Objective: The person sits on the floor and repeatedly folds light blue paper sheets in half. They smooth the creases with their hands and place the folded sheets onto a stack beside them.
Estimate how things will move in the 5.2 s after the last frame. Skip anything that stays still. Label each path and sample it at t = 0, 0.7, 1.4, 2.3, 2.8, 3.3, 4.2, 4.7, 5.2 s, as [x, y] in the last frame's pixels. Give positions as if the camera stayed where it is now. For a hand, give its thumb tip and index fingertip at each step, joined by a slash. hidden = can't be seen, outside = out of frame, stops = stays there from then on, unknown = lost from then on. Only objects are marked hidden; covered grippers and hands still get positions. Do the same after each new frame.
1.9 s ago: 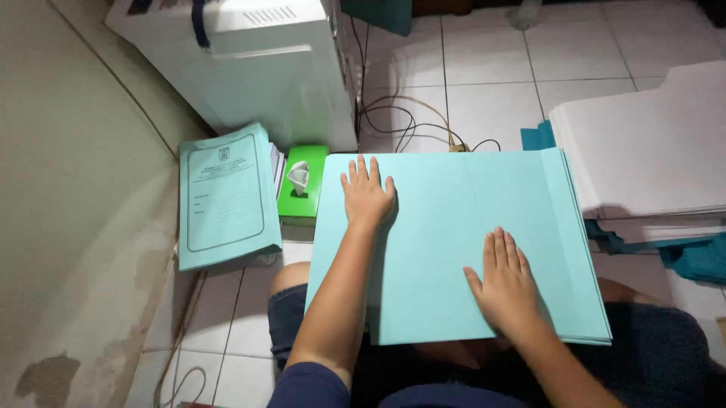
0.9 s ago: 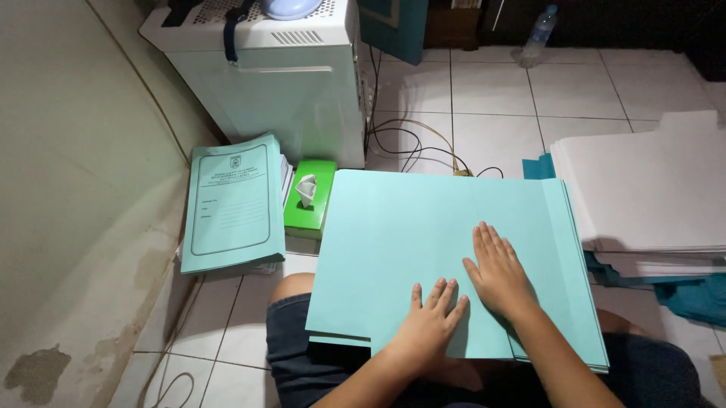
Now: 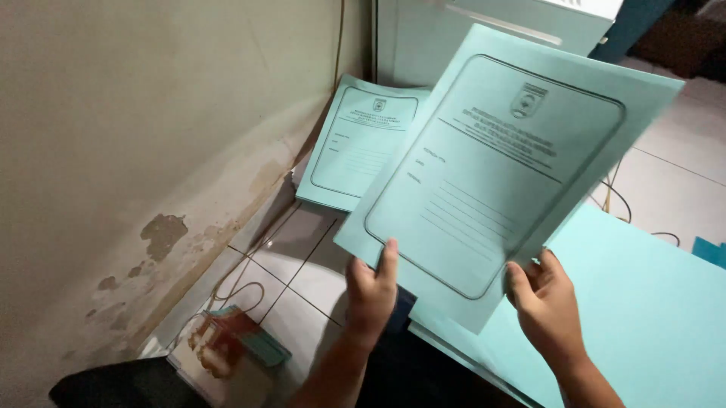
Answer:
light blue printed paper sheet: [499, 176] [371, 150] [370, 150] [358, 146] stops
light blue printed paper sheet: [618, 312] [618, 312] [618, 312] [702, 363] outside [653, 344] [569, 301] [534, 283] [528, 281]
left hand: [394, 249]/[371, 277] [309, 190]/[300, 186] [308, 194]/[293, 180] [450, 286]/[431, 259] [437, 266]/[435, 269] [376, 265]/[369, 257] [645, 308]/[649, 272] [639, 293]/[639, 255] [639, 291]/[639, 254]
right hand: [512, 266]/[531, 283] [404, 173]/[417, 159] [399, 167]/[426, 159] outside outside [656, 386]/[700, 360] [634, 340]/[643, 309] [633, 394]/[642, 352] [641, 274]/[646, 247]

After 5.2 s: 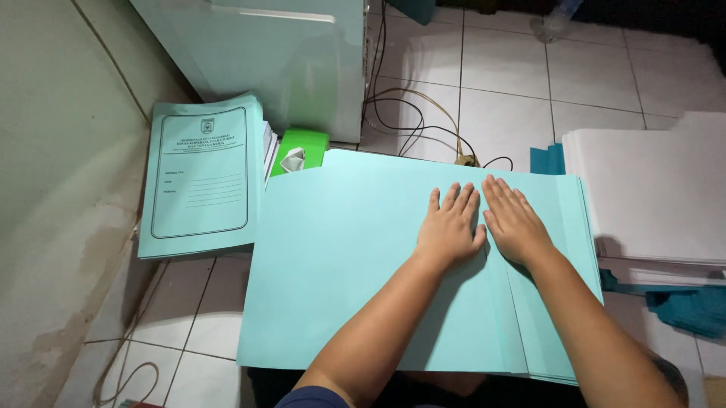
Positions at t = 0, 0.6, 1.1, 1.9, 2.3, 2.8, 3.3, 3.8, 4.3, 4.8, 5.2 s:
light blue printed paper sheet: [377, 266] [375, 264] [380, 262] [392, 265] [481, 277] [438, 278] [431, 270] [434, 267] [438, 269] [434, 275] [444, 269]
left hand: [483, 228]/[476, 194] [483, 229]/[476, 195] [484, 225]/[477, 192] [476, 229]/[485, 213] [482, 266]/[483, 274] [394, 266]/[369, 245] [504, 255]/[498, 218] [465, 208]/[458, 178] [458, 196]/[443, 168] [409, 290]/[388, 254] [415, 213]/[377, 184]
right hand: [484, 211]/[483, 184] [497, 266]/[493, 233] [495, 267]/[499, 233] [530, 315]/[538, 303] [595, 336]/[593, 322] [482, 337]/[491, 299] [477, 329]/[492, 290] [478, 218]/[481, 189] [488, 295]/[496, 256] stops

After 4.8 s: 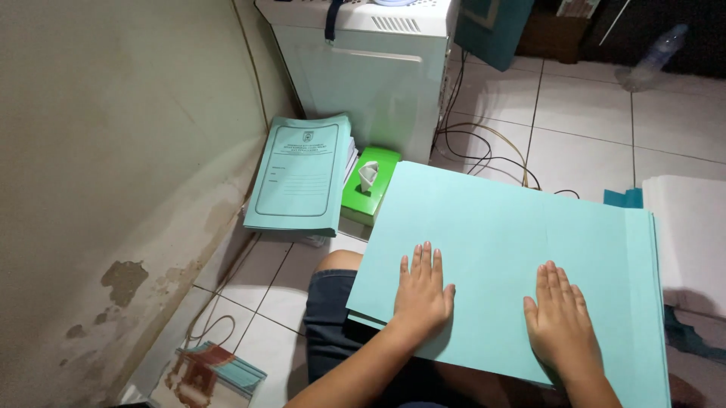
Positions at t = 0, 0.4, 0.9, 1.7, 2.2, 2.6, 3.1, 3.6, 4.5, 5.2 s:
light blue printed paper sheet: [476, 278] [488, 277] [486, 280] [479, 279] [484, 281] [488, 276] [489, 276] [535, 260] [301, 174] [301, 170]
left hand: [451, 286]/[436, 251] [466, 221]/[435, 192] [467, 220]/[437, 195] [460, 252]/[434, 222] [466, 209]/[443, 186] [461, 231]/[451, 206] [494, 377]/[501, 319] [443, 328]/[451, 345] [279, 231]/[248, 208] [270, 231]/[250, 208]
right hand: [528, 300]/[543, 268] [528, 300]/[543, 266] [500, 224]/[519, 205] [498, 273]/[524, 251] [473, 223]/[489, 201] [517, 226]/[531, 206] [534, 333]/[547, 299] [518, 321]/[509, 308] [341, 193]/[348, 183] [328, 195]/[347, 171]

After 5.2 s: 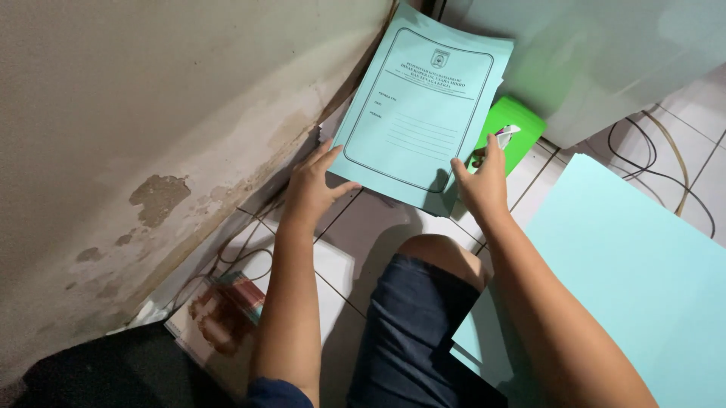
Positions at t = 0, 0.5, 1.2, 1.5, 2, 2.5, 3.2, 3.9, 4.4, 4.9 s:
light blue printed paper sheet: [422, 111] [421, 108] [406, 110] stops
light blue printed paper sheet: [635, 289] [635, 289] [628, 344] [627, 344] [633, 347] [632, 325] [569, 308] [556, 304] [544, 300] [550, 303]
left hand: [359, 187]/[341, 146] [363, 183]/[346, 149] [541, 331]/[508, 252] [541, 330]/[504, 254] [536, 327]/[489, 258] [501, 277]/[499, 271] [704, 403]/outside outside outside outside
right hand: [450, 163]/[487, 137] [417, 218]/[462, 159] outside outside outside outside outside outside outside/[724, 394] outside

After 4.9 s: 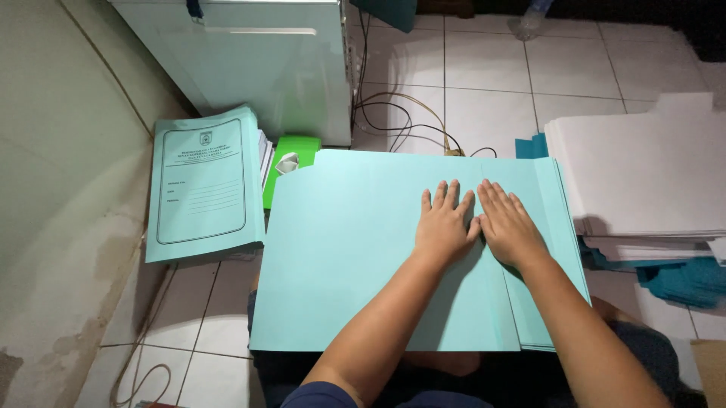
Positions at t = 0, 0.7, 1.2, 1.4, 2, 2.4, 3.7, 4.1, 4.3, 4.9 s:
light blue printed paper sheet: [383, 252] [380, 252] [378, 251] [380, 251] [421, 262] [458, 253] [410, 246] [414, 251] stops
left hand: [476, 221]/[471, 195] [476, 218]/[470, 192] [475, 217]/[467, 190] [475, 217]/[465, 187] [459, 256]/[466, 241] [466, 260]/[471, 264] [450, 207]/[448, 181] [436, 199]/[428, 175] [436, 198]/[424, 171] [371, 257]/[352, 229]
right hand: [482, 217]/[479, 190] [479, 202]/[474, 177] [486, 292]/[489, 256] [496, 330]/[500, 298] [554, 288]/[563, 272] [502, 313]/[498, 277] [462, 306]/[465, 267] [439, 186]/[441, 161] [444, 209]/[446, 182] [454, 262]/[460, 233]

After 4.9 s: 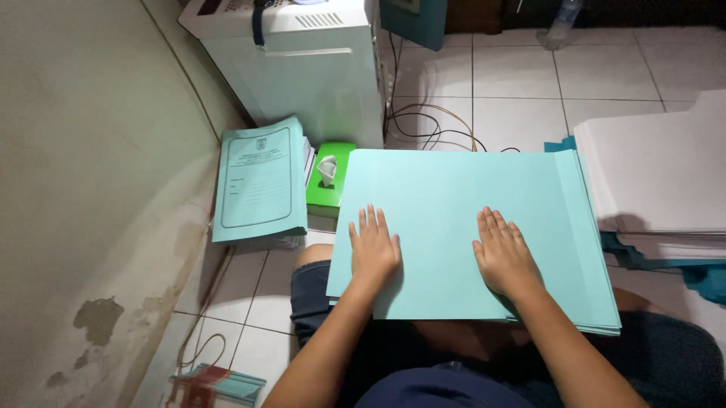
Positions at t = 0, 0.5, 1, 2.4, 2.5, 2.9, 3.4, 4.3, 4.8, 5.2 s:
light blue printed paper sheet: [437, 235] [446, 237] [440, 234] [461, 209] [479, 201] [338, 135] [255, 165] [260, 177] stops
left hand: [396, 235]/[380, 212] [411, 194]/[388, 175] [419, 181]/[410, 163] [424, 281]/[431, 260] [392, 275]/[412, 263] [294, 248]/[291, 260] [219, 223]/[216, 225] [230, 237]/[216, 230] [378, 239]/[378, 228] [403, 252]/[380, 234]
right hand: [473, 243]/[480, 218] [476, 240]/[481, 215] [427, 176]/[432, 158] [496, 285]/[487, 264] [477, 268]/[468, 257] [380, 232]/[377, 221] [304, 184]/[308, 176] [241, 198]/[221, 183] [531, 257]/[516, 231] [563, 281]/[595, 268]

